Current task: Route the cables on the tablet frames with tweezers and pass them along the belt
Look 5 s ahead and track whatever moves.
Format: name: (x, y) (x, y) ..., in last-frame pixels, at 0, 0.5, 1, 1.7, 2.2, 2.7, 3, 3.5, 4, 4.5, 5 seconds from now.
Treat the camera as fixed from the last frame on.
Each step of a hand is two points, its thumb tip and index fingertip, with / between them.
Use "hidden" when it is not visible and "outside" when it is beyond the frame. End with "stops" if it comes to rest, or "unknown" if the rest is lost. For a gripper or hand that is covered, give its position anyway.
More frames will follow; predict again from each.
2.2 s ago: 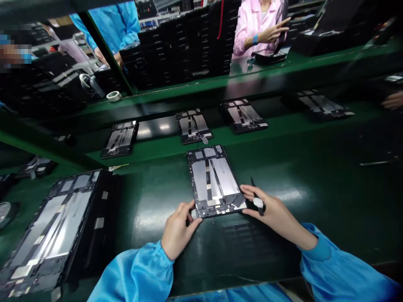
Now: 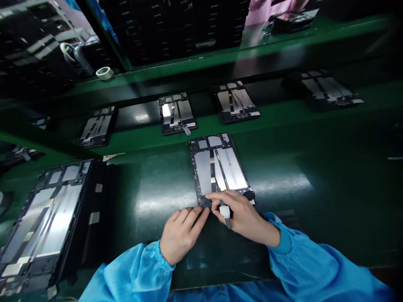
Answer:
black tweezers with white wrap: (225, 211) (224, 212) (225, 211) (243, 217) (249, 218) (240, 222) (239, 222) (241, 228) (236, 229) (246, 200) (220, 186)
left hand: (199, 220)/(208, 208) (198, 223)/(207, 210) (199, 220)/(209, 209) (200, 220)/(210, 209) (196, 221)/(208, 212) (197, 221)/(208, 212) (197, 219)/(208, 211) (211, 254)/(221, 248) (213, 257)/(225, 255) (210, 250)/(224, 251) (199, 221)/(205, 213)
right hand: (216, 207)/(204, 198) (216, 207)/(204, 198) (223, 205)/(205, 196) (230, 213)/(222, 211) (234, 215)/(225, 210) (227, 220)/(218, 216) (226, 221)/(218, 219) (227, 232)/(232, 234) (222, 234)/(228, 237) (229, 203)/(234, 209) (208, 193)/(214, 193)

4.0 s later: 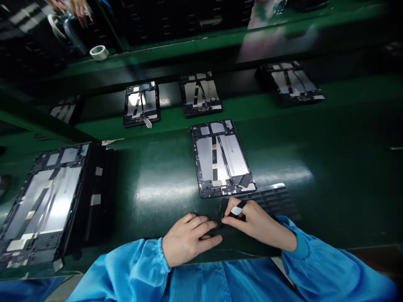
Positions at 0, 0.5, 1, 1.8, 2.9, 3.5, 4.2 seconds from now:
black tweezers with white wrap: (235, 212) (247, 184) (221, 171) (221, 171) (237, 175) stops
left hand: (212, 237)/(223, 235) (209, 231)/(222, 232) (199, 204)/(205, 198) (198, 204)/(206, 197) (199, 203)/(209, 196) (199, 202)/(210, 196) (203, 201)/(217, 192)
right hand: (221, 217)/(227, 219) (230, 187)/(235, 192) (209, 178)/(215, 178) (207, 178)/(214, 180) (224, 176)/(228, 181) stops

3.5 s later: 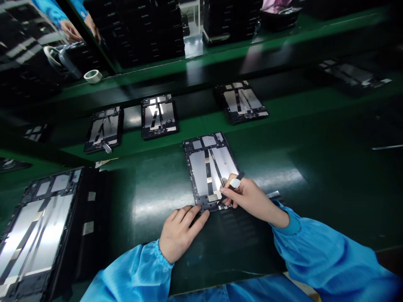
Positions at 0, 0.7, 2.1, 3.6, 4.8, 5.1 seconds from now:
black tweezers with white wrap: (232, 187) (231, 186) (234, 171) (245, 208) (226, 209) (227, 210)
black tablet frame with silver panel: (105, 129) (105, 129) (140, 120) (213, 174) (213, 170) (213, 170)
left hand: (197, 220)/(208, 212) (201, 218)/(215, 207) (122, 120)/(116, 120) (215, 224)/(215, 218) (206, 211)/(207, 206) (206, 211)/(208, 212)
right hand: (219, 189)/(224, 194) (219, 189)/(224, 193) (226, 166)/(217, 169) (234, 202)/(221, 193) (213, 206)/(207, 201) (213, 208)/(204, 201)

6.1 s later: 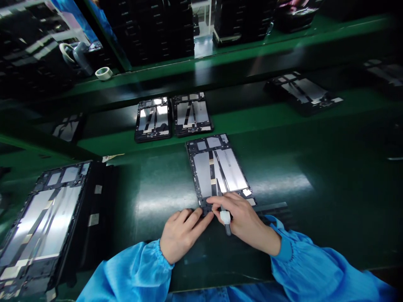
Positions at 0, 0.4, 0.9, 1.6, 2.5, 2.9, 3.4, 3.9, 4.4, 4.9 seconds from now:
black tweezers with white wrap: (225, 217) (248, 221) (250, 213) (239, 221) (236, 217) (231, 190) (223, 187) (222, 187) (239, 193) (238, 192)
left hand: (199, 222)/(212, 212) (200, 221)/(211, 211) (200, 220)/(211, 211) (200, 226)/(210, 217) (213, 252)/(220, 241) (205, 230)/(210, 223) (202, 224)/(208, 218) (200, 226)/(210, 215) (201, 223)/(210, 213) (200, 220)/(212, 211)
right hand: (218, 208)/(205, 202) (233, 215)/(223, 207) (233, 208)/(233, 212) (224, 219)/(219, 218) (223, 220)/(226, 224) (218, 197)/(225, 199) (210, 195)/(215, 197) (210, 194)/(216, 196) (225, 195)/(229, 200) (225, 194)/(229, 200)

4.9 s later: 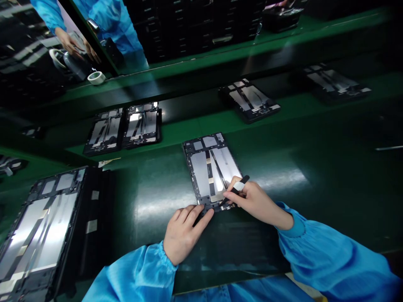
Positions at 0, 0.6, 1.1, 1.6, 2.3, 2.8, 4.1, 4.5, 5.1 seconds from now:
black tweezers with white wrap: (236, 190) (241, 186) (250, 175) (244, 170) (261, 176) (270, 197) (227, 215) (227, 219) (248, 216)
black tablet frame with silver panel: (214, 170) (211, 171) (181, 106) stops
black tablet frame with silver panel: (142, 124) (142, 124) (142, 124) (168, 145) (212, 180) (216, 179) (216, 174) stops
left hand: (200, 220)/(211, 210) (213, 223)/(215, 212) (177, 128)/(176, 122) unknown
right hand: (223, 192)/(227, 198) (229, 187)/(235, 192) (240, 172)/(233, 171) (234, 166)/(225, 162) (250, 170)/(246, 155) (251, 207)/(248, 178) (219, 214)/(204, 203) (220, 213)/(204, 203) (228, 213)/(214, 201)

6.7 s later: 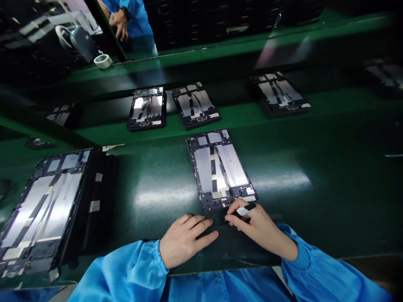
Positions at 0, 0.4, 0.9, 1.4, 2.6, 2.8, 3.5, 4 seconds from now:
black tweezers with white wrap: (240, 212) (237, 214) (225, 182) (224, 182) (239, 187) (239, 187) (258, 174) (267, 171)
black tablet frame with silver panel: (219, 168) (219, 168) (219, 168) (219, 168) (219, 168) (219, 168) (219, 167) (202, 108)
left hand: (206, 236)/(218, 232) (206, 235)/(219, 233) (200, 218)/(207, 211) (201, 218)/(207, 211) (201, 216)/(212, 208) (201, 216)/(214, 207) (206, 216)/(212, 207) (201, 131)/(203, 123)
right hand: (227, 214)/(229, 217) (224, 214)/(226, 219) (211, 190)/(217, 191) (211, 190)/(217, 192) (226, 189)/(231, 194) (225, 189)/(230, 194) (247, 171)/(248, 178) (258, 165)/(255, 167)

